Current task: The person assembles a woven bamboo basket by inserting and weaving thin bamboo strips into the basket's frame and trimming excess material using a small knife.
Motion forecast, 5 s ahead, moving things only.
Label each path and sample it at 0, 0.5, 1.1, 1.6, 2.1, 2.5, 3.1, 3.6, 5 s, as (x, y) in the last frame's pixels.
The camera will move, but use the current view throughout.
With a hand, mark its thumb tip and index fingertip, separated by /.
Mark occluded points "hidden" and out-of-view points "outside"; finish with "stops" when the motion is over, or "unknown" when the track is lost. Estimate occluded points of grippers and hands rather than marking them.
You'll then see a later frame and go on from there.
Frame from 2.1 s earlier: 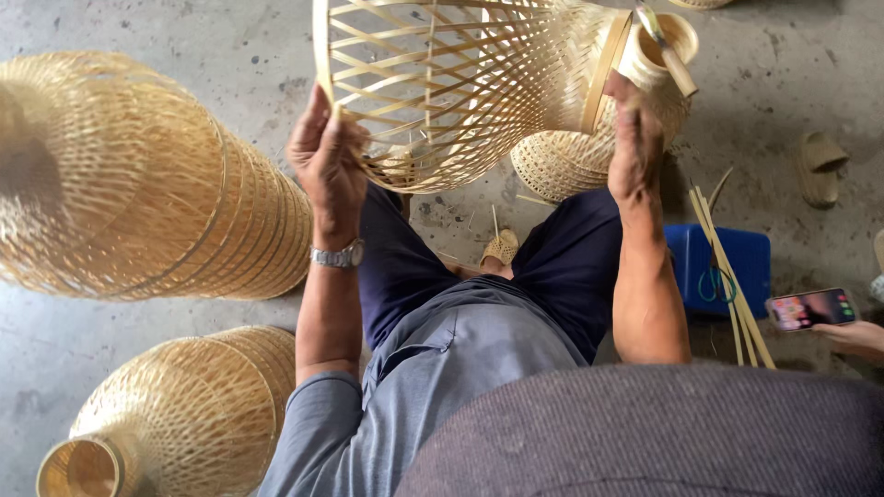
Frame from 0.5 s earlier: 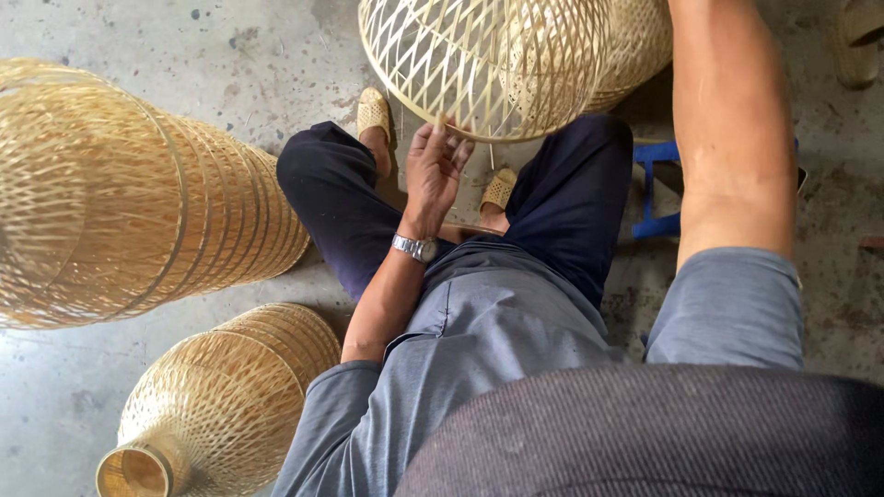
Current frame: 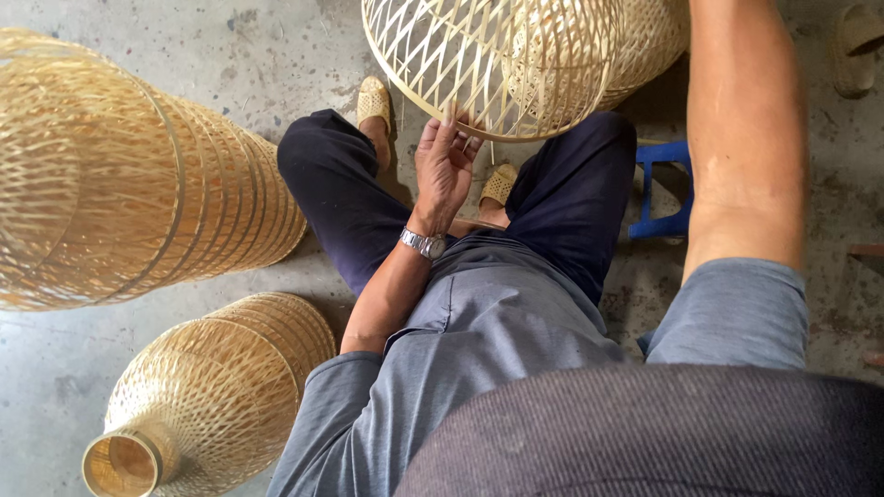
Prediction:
open-weave bamboo basket: (497, 48) (521, 75) (550, 74) (557, 84) (501, 63) outside outside outside (434, 39)
small wooden-handled knife: hidden hidden hidden hidden hidden hidden outside (638, 50) (462, 171)
left hand: (447, 121)/(451, 112) (420, 116)/(423, 89) (412, 139)/(399, 94) (407, 128)/(413, 90) (399, 111)/(397, 81) (352, 77)/(339, 45) (380, 76)/(374, 53) (383, 45)/(388, 19) (366, 116)/(356, 76)

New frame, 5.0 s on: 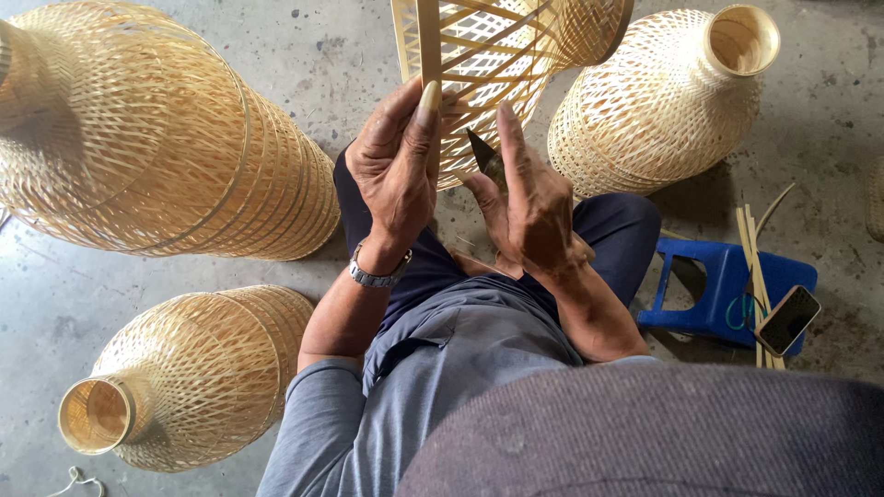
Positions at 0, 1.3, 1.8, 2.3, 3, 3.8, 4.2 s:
open-weave bamboo basket: (497, 58) (500, 64) (491, 69) (498, 63) (499, 53) (484, 70) (510, 43)
small wooden-handled knife: (500, 174) (520, 161) (538, 168) (553, 135) (558, 126) (552, 124) (549, 123)
left hand: (426, 113)/(424, 78) (409, 108)/(412, 75) (418, 65)/(408, 28) (424, 21)/outside (456, 3)/outside outside outside
right hand: (462, 178)/(511, 110) (508, 169)/(503, 126) (522, 171)/(515, 135) (520, 138)/(539, 51) (499, 141)/(467, 73) outside (514, 129)/(567, 55)

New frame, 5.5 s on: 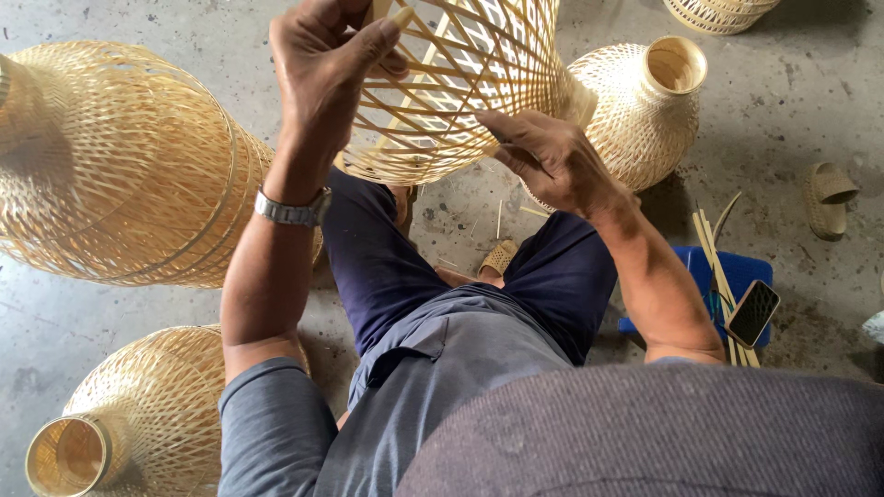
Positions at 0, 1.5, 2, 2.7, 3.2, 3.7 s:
open-weave bamboo basket: (463, 80) (438, 88) (440, 88) (443, 91) (433, 96) (457, 78)
small wooden-handled knife: hidden (561, 117) (531, 146) (540, 150) (526, 144) (512, 140)
left hand: (391, 17)/(389, 15) (375, 1)/(384, 17) outside/(381, 7) (391, 2)/(391, 9) outside/(377, 9) outside
right hand: (493, 156)/(478, 116) (532, 109)/(553, 36) (480, 166)/(467, 94) (476, 170)/(453, 115) (535, 90)/(536, 55) (486, 140)/(522, 72)

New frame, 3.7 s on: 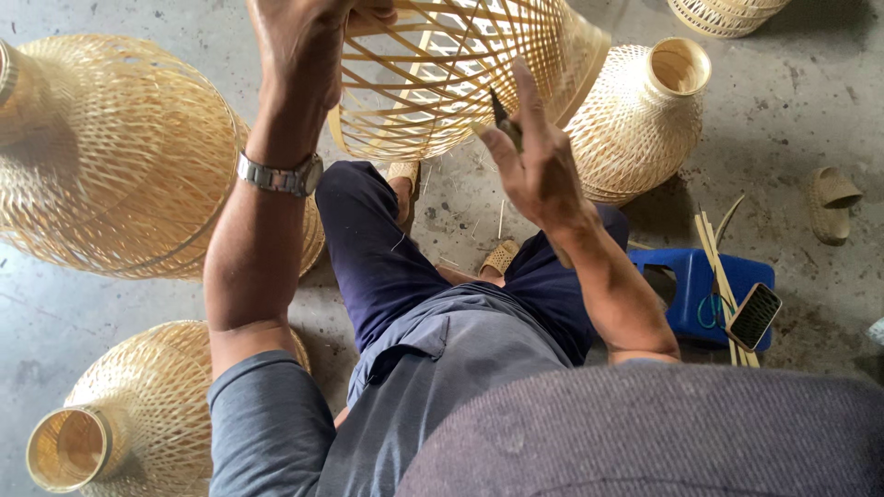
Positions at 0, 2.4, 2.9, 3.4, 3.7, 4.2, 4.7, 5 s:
open-weave bamboo basket: (456, 69) (448, 66) (433, 57) (441, 56) (445, 61) (435, 65) (433, 54) (432, 48)
small wooden-handled knife: (512, 133) (500, 130) (501, 120) (491, 111) (495, 122) (497, 138) (499, 155) (501, 148)
right hand: (485, 133)/(522, 63) (469, 125)/(484, 70) (484, 128)/(496, 83) (464, 103)/(501, 38) (463, 104)/(479, 61) (509, 105)/(509, 66) (487, 164)/(486, 122) (491, 142)/(509, 92)

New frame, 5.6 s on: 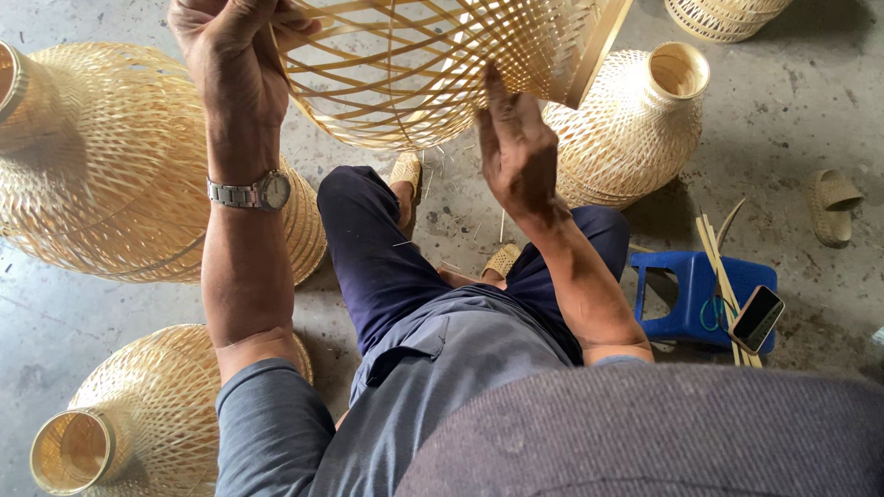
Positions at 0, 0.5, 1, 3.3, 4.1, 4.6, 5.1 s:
open-weave bamboo basket: (442, 58) (448, 74) (497, 85) (509, 104) (493, 106) (498, 120) (501, 120)
small wooden-handled knife: (562, 158) (606, 162) (622, 58) hidden (597, 157) (597, 184) (597, 189)
left hand: outside (289, 3)/(292, 7) (374, 89)/(344, 59) (408, 155)/(422, 143) (386, 167)/(404, 171) (413, 151)/(400, 116) (413, 165)/(402, 127)
right hand: (482, 108)/(497, 69) (578, 102)/(584, 89) (582, 59)/(606, 79) (624, 42)/(632, 51) (584, 114)/(599, 133) (582, 142)/(592, 154) (585, 154)/(589, 171)

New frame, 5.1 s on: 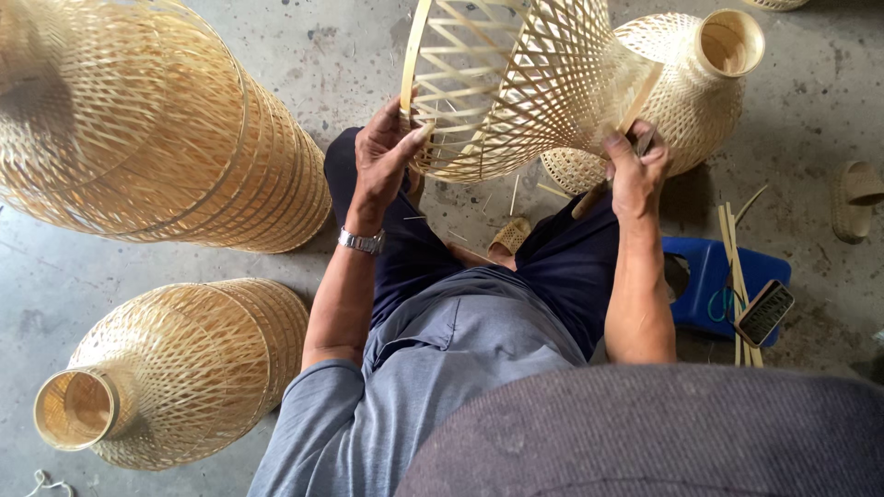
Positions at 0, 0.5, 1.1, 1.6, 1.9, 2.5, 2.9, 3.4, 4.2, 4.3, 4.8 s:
open-weave bamboo basket: (522, 86) (519, 74) (526, 75) (523, 82) (529, 87) (535, 90) (533, 77) (514, 69) (503, 68) (502, 73) (511, 77)
small wooden-handled knife: (619, 168) (605, 185) (602, 192) (607, 189) (606, 195) (616, 219) (577, 253) (518, 158) (506, 140) (502, 146) hidden
left hand: (423, 132)/(413, 89) (392, 75)/(396, 66) (395, 108)/(400, 96) (404, 44)/(416, 32) (420, 66)/(423, 47) (425, 83)/(437, 68) (446, 114)/(456, 94) (429, 114)/(437, 92) (450, 127)/(454, 105) (452, 129)/(456, 107) (440, 130)/(445, 109)
right hand: (610, 129)/(612, 147) (575, 163)/(589, 179) (592, 153)/(596, 169) (578, 163)/(592, 173) (579, 169)/(586, 175) (625, 169)/(615, 180) (614, 183)/(570, 199) (496, 165)/(529, 115) (487, 147)/(513, 89) (486, 148)/(502, 93) (548, 138)/(539, 138)

